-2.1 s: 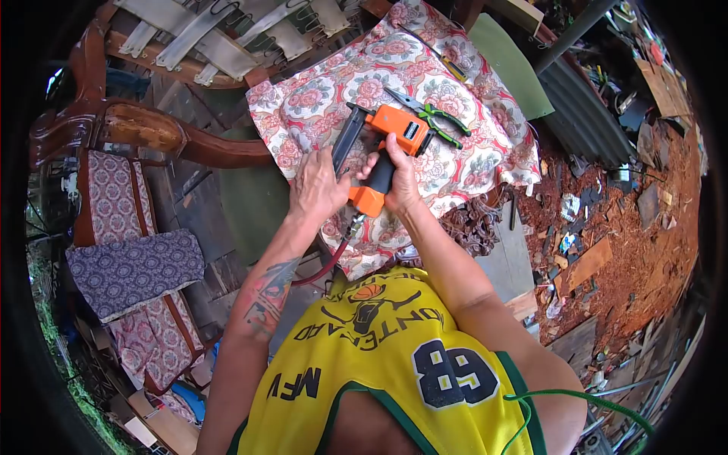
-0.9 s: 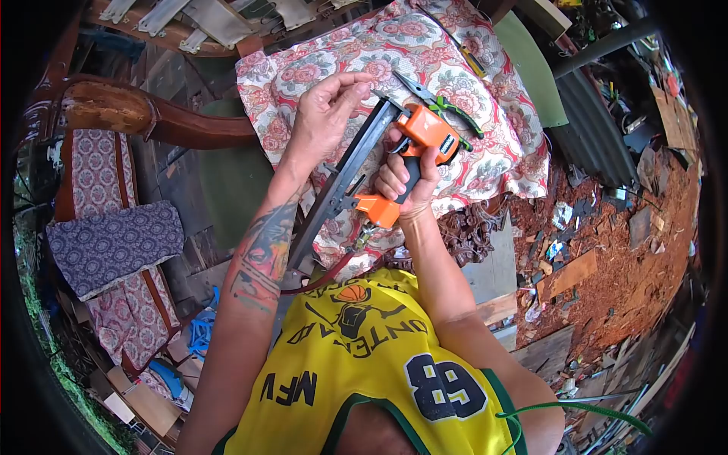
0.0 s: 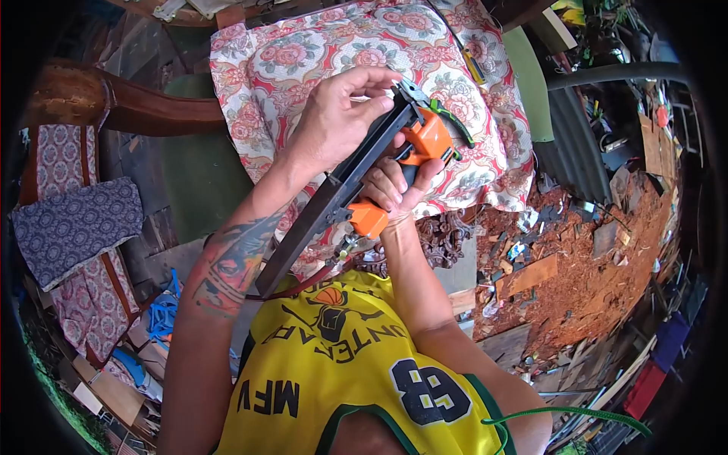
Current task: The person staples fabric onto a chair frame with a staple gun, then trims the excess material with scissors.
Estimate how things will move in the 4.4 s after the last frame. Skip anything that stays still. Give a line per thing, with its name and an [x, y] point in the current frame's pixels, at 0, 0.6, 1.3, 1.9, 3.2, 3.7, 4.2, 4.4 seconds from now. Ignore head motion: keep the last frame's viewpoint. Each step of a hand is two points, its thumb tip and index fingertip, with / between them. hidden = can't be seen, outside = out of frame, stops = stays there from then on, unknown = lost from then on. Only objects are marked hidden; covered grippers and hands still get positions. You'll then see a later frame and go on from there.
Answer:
orange and black pneumatic staple gun: [392, 157] [391, 152] [386, 146] [337, 124] [341, 148] [355, 150] [397, 166] [407, 172]
green and black needle-nose pliers: [441, 111] [441, 111] [441, 111] [429, 108] [379, 181] [408, 183] [446, 185] [461, 190]
left hand: [387, 99]/[395, 79] [395, 95]/[389, 78] [337, 79]/[372, 111] [310, 157]/[317, 136] [339, 190]/[334, 165] [356, 197]/[347, 174] [378, 205]/[365, 186] [390, 203]/[376, 194]
right hand: [446, 164]/[398, 132] [448, 166]/[398, 133] [443, 155]/[392, 126] [427, 133]/[454, 120] [379, 208]/[373, 239] [390, 205]/[393, 235] [447, 221]/[456, 225] [463, 236]/[475, 233]

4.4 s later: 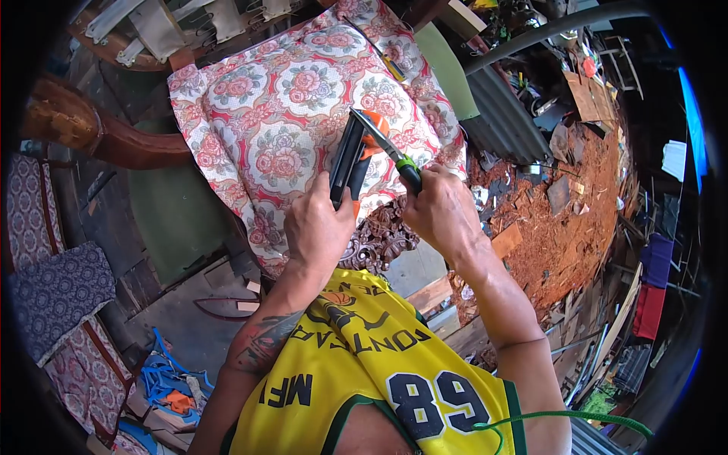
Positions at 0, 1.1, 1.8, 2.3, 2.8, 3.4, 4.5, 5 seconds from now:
orange and black pneumatic staple gun: [354, 156] [347, 156] [353, 153] [355, 141] stops
green and black needle-nose pliers: [400, 162] [380, 175] [390, 188] [370, 176] [353, 175] [366, 184] [361, 187] [361, 188]
yellow-handled screwdriver: [387, 61] [387, 61] [387, 61] [387, 61] [391, 62] hidden [341, 14] [366, 23]
left hand: [345, 187]/[332, 183] [337, 187]/[326, 180] [339, 187]/[327, 173] [310, 97]/[305, 108] [390, 54]/[398, 47] outside outside outside
right hand: [411, 198]/[422, 194] [372, 192]/[367, 204] [402, 198]/[402, 226] [386, 186]/[386, 214] [368, 183]/[372, 208] [383, 192]/[378, 221] stops

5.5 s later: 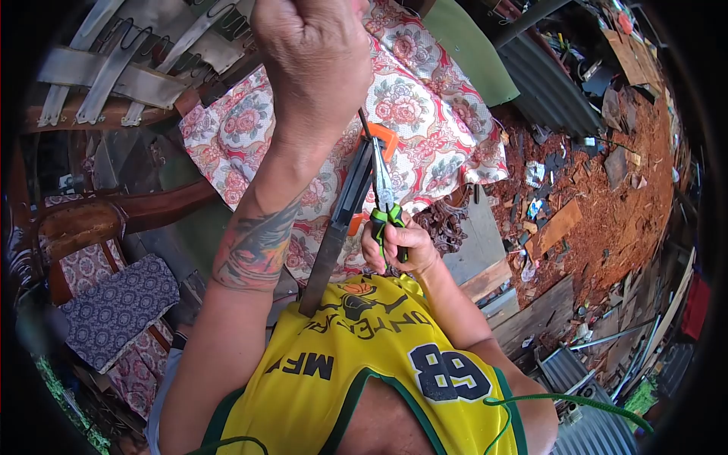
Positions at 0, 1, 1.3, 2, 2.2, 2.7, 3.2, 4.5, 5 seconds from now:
orange and black pneumatic staple gun: [356, 182] [356, 182] [356, 182] [356, 182] [321, 174] [323, 192] [314, 169] [393, 198] [397, 209]
green and black needle-nose pliers: [386, 210] [429, 182] [432, 115] [451, 154] stops
yellow-handled screwdriver: [363, 118] [309, 100] [308, 102] [418, 83] [440, 164] [384, 151] [379, 143] [443, 233] [446, 232]
left hand: outside [173, 0]/[248, 12] [175, 2]/[247, 13] [279, 153]/[259, 149] [315, 179]/[282, 163] [297, 175]/[277, 157] [300, 143]/[296, 137] [376, 208]/[362, 192] [387, 199]/[367, 197]
right hand: [395, 226]/[395, 253] [420, 201]/[417, 217] [417, 134]/[443, 133] [389, 151]/[393, 142] [405, 193]/[413, 191] [376, 181]/[384, 182] [349, 224]/[357, 231] [451, 251]/[444, 233] [450, 243]/[444, 233]

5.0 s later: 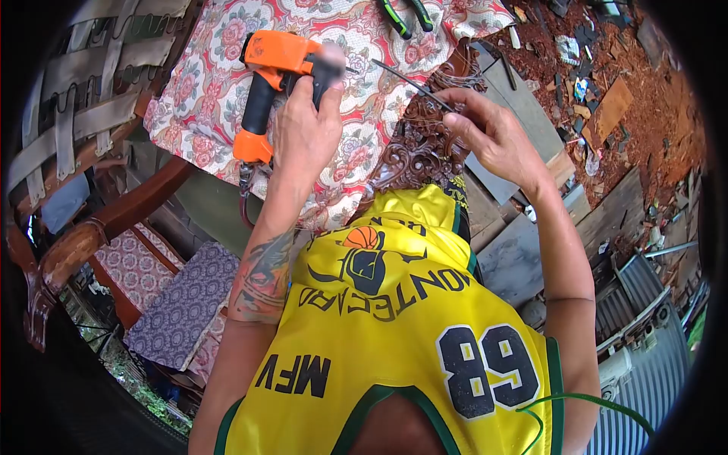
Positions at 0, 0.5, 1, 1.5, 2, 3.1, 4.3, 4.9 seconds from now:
orange and black pneumatic staple gun: [282, 80] [271, 80] [284, 80] [283, 77] [282, 76] [286, 64] [187, 59] [180, 57]
green and black needle-nose pliers: [403, 11] [403, 11] [403, 11] [403, 11] [403, 11] [403, 11] outside [265, 41]
yellow-handled screwdriver: [435, 99] [413, 88] [417, 99] [419, 96] [423, 104] [458, 101] [338, 26] [338, 26]
left hand: [338, 85]/[322, 95] [343, 82]/[322, 96] [366, 99]/[321, 118] [356, 103]/[323, 112] [352, 105]/[319, 116] [362, 74]/[324, 86] [166, 73]/[205, 77] [154, 75]/[192, 77]
right hand: [452, 116]/[442, 105] [438, 102]/[424, 83] [451, 114]/[425, 91] [448, 114]/[427, 92] [444, 114]/[429, 102] [475, 121]/[467, 110] outside [287, 51]/[251, 74]

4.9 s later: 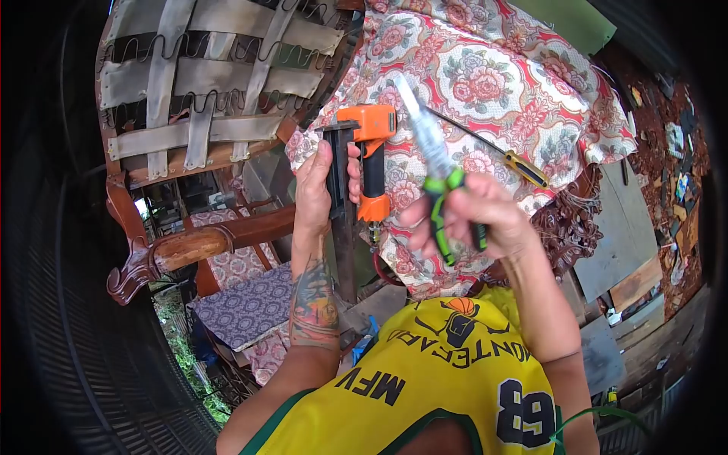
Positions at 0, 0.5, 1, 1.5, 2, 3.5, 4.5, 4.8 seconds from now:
orange and black pneumatic staple gun: [356, 154] [351, 156] [351, 159] [385, 159] [427, 146] [422, 160] [366, 150] [361, 153]
green and black needle-nose pliers: [441, 180] [378, 198] [377, 195] [414, 208] [483, 204] [519, 107] [480, 122] [477, 124]
left hand: [317, 139]/[354, 149] [322, 139]/[363, 150] [326, 142]/[366, 152] [372, 145]/[399, 164] [440, 152]/[455, 157] [410, 152]/[438, 154] [381, 148]/[389, 147] [376, 146]/[382, 163]
right hand: [457, 194]/[420, 193] [382, 215]/[362, 203] [380, 212]/[363, 202] [429, 214]/[403, 228] [482, 201]/[476, 231] [524, 128]/[541, 96] [499, 142]/[512, 103] [500, 146]/[510, 105]

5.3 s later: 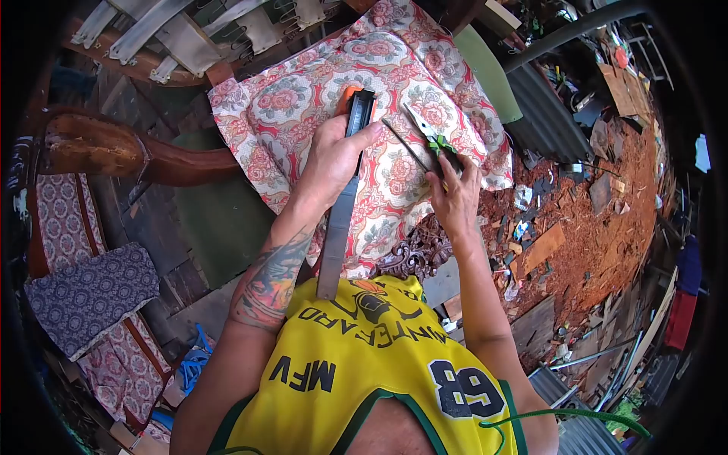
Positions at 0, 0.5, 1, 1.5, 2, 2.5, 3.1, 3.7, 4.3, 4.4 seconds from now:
yellow-handled screwdriver: [419, 162] [425, 165] [442, 152] [441, 121] [463, 107] [444, 32] [424, 48] [409, 71] [421, 58] [388, 74]
left hand: [377, 124]/[372, 141] [376, 131]/[371, 146] [371, 133]/[337, 66] [377, 124]/[370, 50] [397, 108]/[409, 75] [347, 40]/[386, 42] [386, 75]/[402, 76] [387, 81]/[401, 76] [381, 81]/[392, 81] [380, 76]/[391, 80]
right hand: [432, 174]/[445, 156] [434, 180]/[435, 167] [446, 139]/[446, 140] [463, 89]/[435, 71] [499, 97]/[476, 94] outside/[503, 6] outside outside outside outside

